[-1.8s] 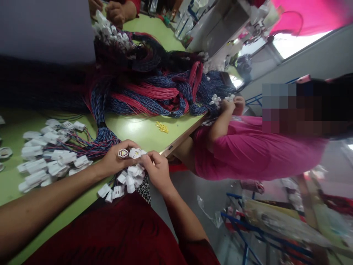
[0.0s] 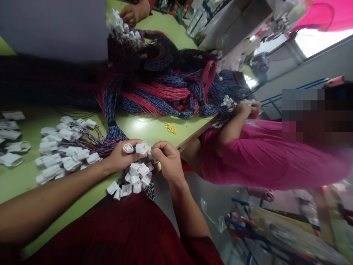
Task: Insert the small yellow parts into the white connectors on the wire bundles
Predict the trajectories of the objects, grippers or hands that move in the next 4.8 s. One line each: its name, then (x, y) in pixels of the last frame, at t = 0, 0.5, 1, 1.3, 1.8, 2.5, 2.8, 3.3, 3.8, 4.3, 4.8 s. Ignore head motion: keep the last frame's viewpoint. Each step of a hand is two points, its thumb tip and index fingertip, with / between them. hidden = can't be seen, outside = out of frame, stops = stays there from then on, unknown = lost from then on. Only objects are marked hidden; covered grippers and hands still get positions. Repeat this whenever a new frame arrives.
left hand: (147, 154)/(146, 147) (147, 153)/(146, 147) (146, 152)/(145, 148) (145, 148)/(144, 146) (144, 153)/(142, 147) (144, 153)/(143, 148) (145, 151)/(144, 146) (144, 154)/(142, 148) (139, 153)/(143, 149) stops
right hand: (153, 149)/(154, 151) (153, 149)/(152, 147) (152, 150)/(150, 147) (143, 179)/(142, 165) (153, 150)/(152, 152) (168, 128)/(167, 127) (165, 133)/(164, 134) (155, 147)/(155, 150) (152, 146)/(153, 146) (151, 147)/(151, 148) (149, 147)/(151, 146)

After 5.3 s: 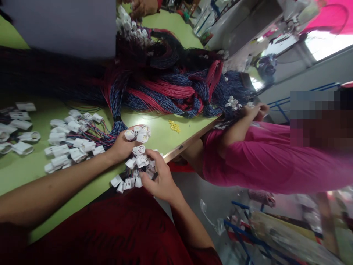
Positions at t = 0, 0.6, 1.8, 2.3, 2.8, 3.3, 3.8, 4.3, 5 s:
bunch of white wired connectors: (138, 137) (143, 140) (144, 145) (142, 142) (142, 143) (142, 144) (142, 143) (140, 139) (142, 142)
left hand: (148, 140)/(146, 131) (150, 146)/(148, 140) (145, 150)/(149, 147) (144, 148)/(148, 147) (141, 150)/(147, 143) (146, 151)/(148, 148) (145, 151)/(147, 147) (147, 146)/(147, 138) (145, 149)/(149, 138)
right hand: (142, 171)/(144, 150) (153, 151)/(148, 144) (173, 128)/(171, 123) (167, 130)/(164, 132) (160, 142)/(160, 147) (156, 142)/(158, 144) (155, 146)/(157, 144) (157, 145)/(156, 143) (157, 154)/(150, 148)

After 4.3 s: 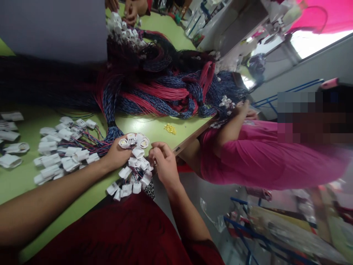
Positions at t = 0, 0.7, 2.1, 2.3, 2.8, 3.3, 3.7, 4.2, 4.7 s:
bunch of white wired connectors: (135, 144) (137, 147) (136, 148) (138, 151) (139, 151) (139, 151) (138, 149) (132, 143) (132, 139)
left hand: (143, 151)/(143, 143) (141, 154)/(145, 143) (143, 152)/(142, 140) (143, 154)/(142, 142) (143, 155)/(142, 143) (144, 154)/(143, 143) (143, 152)/(142, 142) (141, 146)/(138, 134) (139, 142)/(134, 131)
right hand: (153, 150)/(152, 148) (153, 158)/(146, 153) (167, 136)/(163, 138) (163, 142)/(160, 143) (153, 150)/(155, 154) (155, 153)/(149, 151) (156, 156)/(148, 149) (156, 151)/(153, 146) (140, 164)/(139, 155)

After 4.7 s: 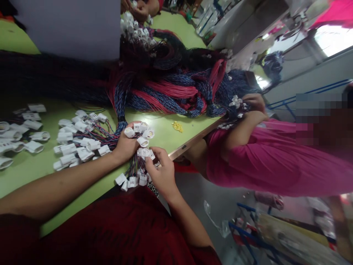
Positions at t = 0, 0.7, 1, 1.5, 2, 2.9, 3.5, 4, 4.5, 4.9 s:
bunch of white wired connectors: (140, 134) (143, 140) (144, 139) (143, 139) (142, 138) (144, 140) (144, 141) (144, 139) (143, 140) (138, 134)
left hand: (147, 137)/(143, 127) (150, 147)/(151, 130) (153, 144)/(153, 130) (153, 144)/(152, 129) (153, 143)/(148, 127) (152, 147)/(148, 132) (152, 147)/(149, 132) (152, 147)/(150, 133) (149, 147)/(149, 134) (152, 136)/(147, 139)
right hand: (147, 158)/(147, 150) (157, 152)/(153, 145) (156, 153)/(152, 145) (173, 138)/(171, 133) (175, 135)/(173, 136) (159, 144)/(161, 149) (160, 139)/(161, 142) (160, 142)/(159, 140) (157, 143)/(158, 141) (176, 141)/(174, 140)

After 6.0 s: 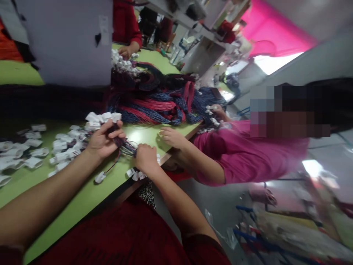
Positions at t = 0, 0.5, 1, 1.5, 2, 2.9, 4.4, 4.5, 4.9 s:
bunch of white wired connectors: (103, 121) (105, 120) (107, 117) (107, 118) (110, 118) (119, 124) (120, 183) (125, 178) (125, 178)
bunch of white wired connectors: (139, 171) (144, 167) (147, 160) (141, 159) (141, 162) (151, 157) (155, 154) (155, 153) (158, 151)
left hand: (112, 119)/(116, 118) (114, 117)/(115, 120) (122, 116)/(121, 121) (122, 117)/(123, 121) (124, 119)/(123, 123) (131, 130)/(125, 135) (106, 174)/(126, 164) (119, 166)/(133, 159) (136, 157)/(147, 139)
right hand: (135, 156)/(138, 150) (136, 153)/(137, 148) (109, 160)/(115, 165) (128, 146)/(129, 152) (131, 158)/(136, 166) (123, 164)/(133, 145) (137, 155)/(136, 151) (136, 154)/(136, 152) (138, 151)/(137, 149)

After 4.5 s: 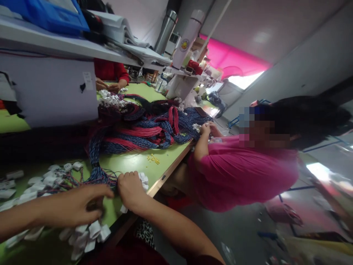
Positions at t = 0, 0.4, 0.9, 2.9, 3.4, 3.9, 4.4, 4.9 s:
bunch of white wired connectors: (140, 184) (143, 180) (142, 168) (119, 154) (123, 161) stops
left hand: (98, 208)/(116, 195) (120, 192)/(132, 168) (125, 177)/(130, 168) (127, 163)/(125, 166) (135, 175)/(133, 167) (134, 176)/(133, 169) (130, 172)/(127, 178) (130, 166)/(132, 167)
right hand: (122, 187)/(122, 183) (124, 183)/(124, 180) (124, 173)/(123, 172) (119, 186)/(118, 183) (129, 152)/(129, 146) (124, 170)/(130, 164) (132, 168)/(134, 168) (151, 169)/(148, 169)

